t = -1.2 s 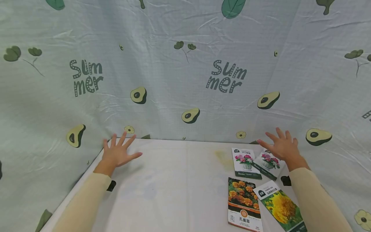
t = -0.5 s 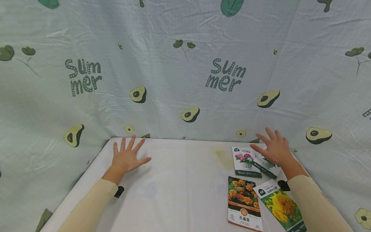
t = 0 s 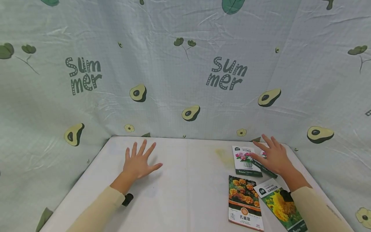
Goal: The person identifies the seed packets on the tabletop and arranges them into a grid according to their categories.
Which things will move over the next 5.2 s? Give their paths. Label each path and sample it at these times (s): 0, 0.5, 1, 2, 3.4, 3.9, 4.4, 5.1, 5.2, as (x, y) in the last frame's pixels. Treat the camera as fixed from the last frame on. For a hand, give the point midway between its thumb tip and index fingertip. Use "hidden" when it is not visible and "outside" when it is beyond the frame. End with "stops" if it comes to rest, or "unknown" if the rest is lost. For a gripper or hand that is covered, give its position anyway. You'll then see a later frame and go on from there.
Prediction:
left hand: (155, 153) (168, 162) (180, 168) unknown
right hand: (251, 149) (248, 158) (249, 164) (256, 179) (261, 197) stops

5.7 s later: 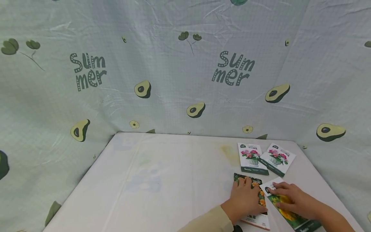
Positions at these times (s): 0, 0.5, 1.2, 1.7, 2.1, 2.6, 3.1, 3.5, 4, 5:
orange marigold seed packet: (251, 200) (251, 200) (250, 200) (249, 201) (247, 202) (245, 202) (242, 202) (240, 202) (236, 201) (226, 201)
left hand: (262, 198) (261, 199) (261, 200) (261, 201) (259, 202) (258, 203) (256, 203) (253, 203) (249, 203) (240, 202)

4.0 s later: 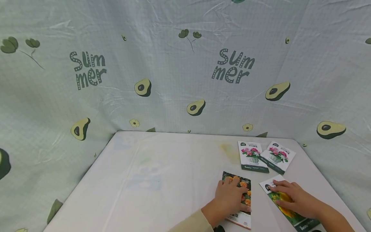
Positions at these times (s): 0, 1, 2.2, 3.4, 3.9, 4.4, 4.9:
orange marigold seed packet: (236, 199) (226, 199) (213, 198) (201, 197) (195, 197) (190, 196) (187, 197)
left hand: (249, 200) (240, 200) (226, 198) (213, 196) (207, 195) (202, 194) (199, 194)

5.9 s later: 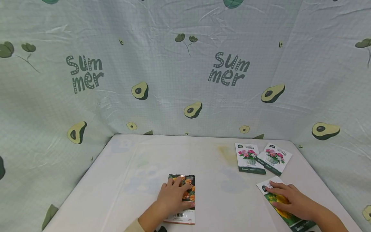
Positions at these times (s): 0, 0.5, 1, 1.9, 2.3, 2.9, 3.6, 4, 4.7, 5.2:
yellow marigold seed packet: (286, 204) (286, 204) (285, 204) (284, 203) (284, 204) (283, 204) (281, 203) (279, 203) (275, 203) (272, 203)
right hand: (265, 198) (266, 198) (266, 198) (264, 196) (265, 197) (265, 198) (263, 198) (262, 198) (259, 197) (255, 196)

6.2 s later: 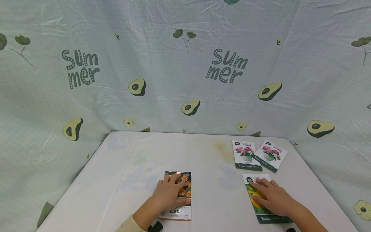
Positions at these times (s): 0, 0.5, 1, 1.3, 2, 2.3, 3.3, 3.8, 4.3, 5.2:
yellow marigold seed packet: (263, 198) (261, 198) (258, 197) (256, 196) (252, 196) (251, 195) (244, 194) (240, 194) (237, 193) (233, 192)
right hand: (247, 191) (245, 191) (242, 191) (240, 190) (236, 190) (235, 190) (228, 188) (225, 188) (222, 187) (219, 186)

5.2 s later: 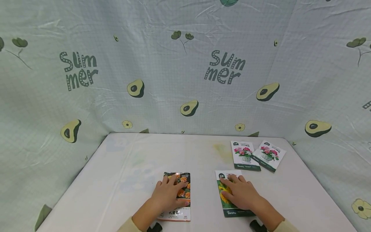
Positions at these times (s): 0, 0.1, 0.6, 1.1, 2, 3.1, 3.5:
yellow marigold seed packet: (232, 193) (232, 193) (229, 193) (227, 192) (223, 193) (218, 194) (216, 195)
right hand: (218, 187) (217, 187) (215, 187) (213, 187) (208, 188) (203, 189) (201, 190)

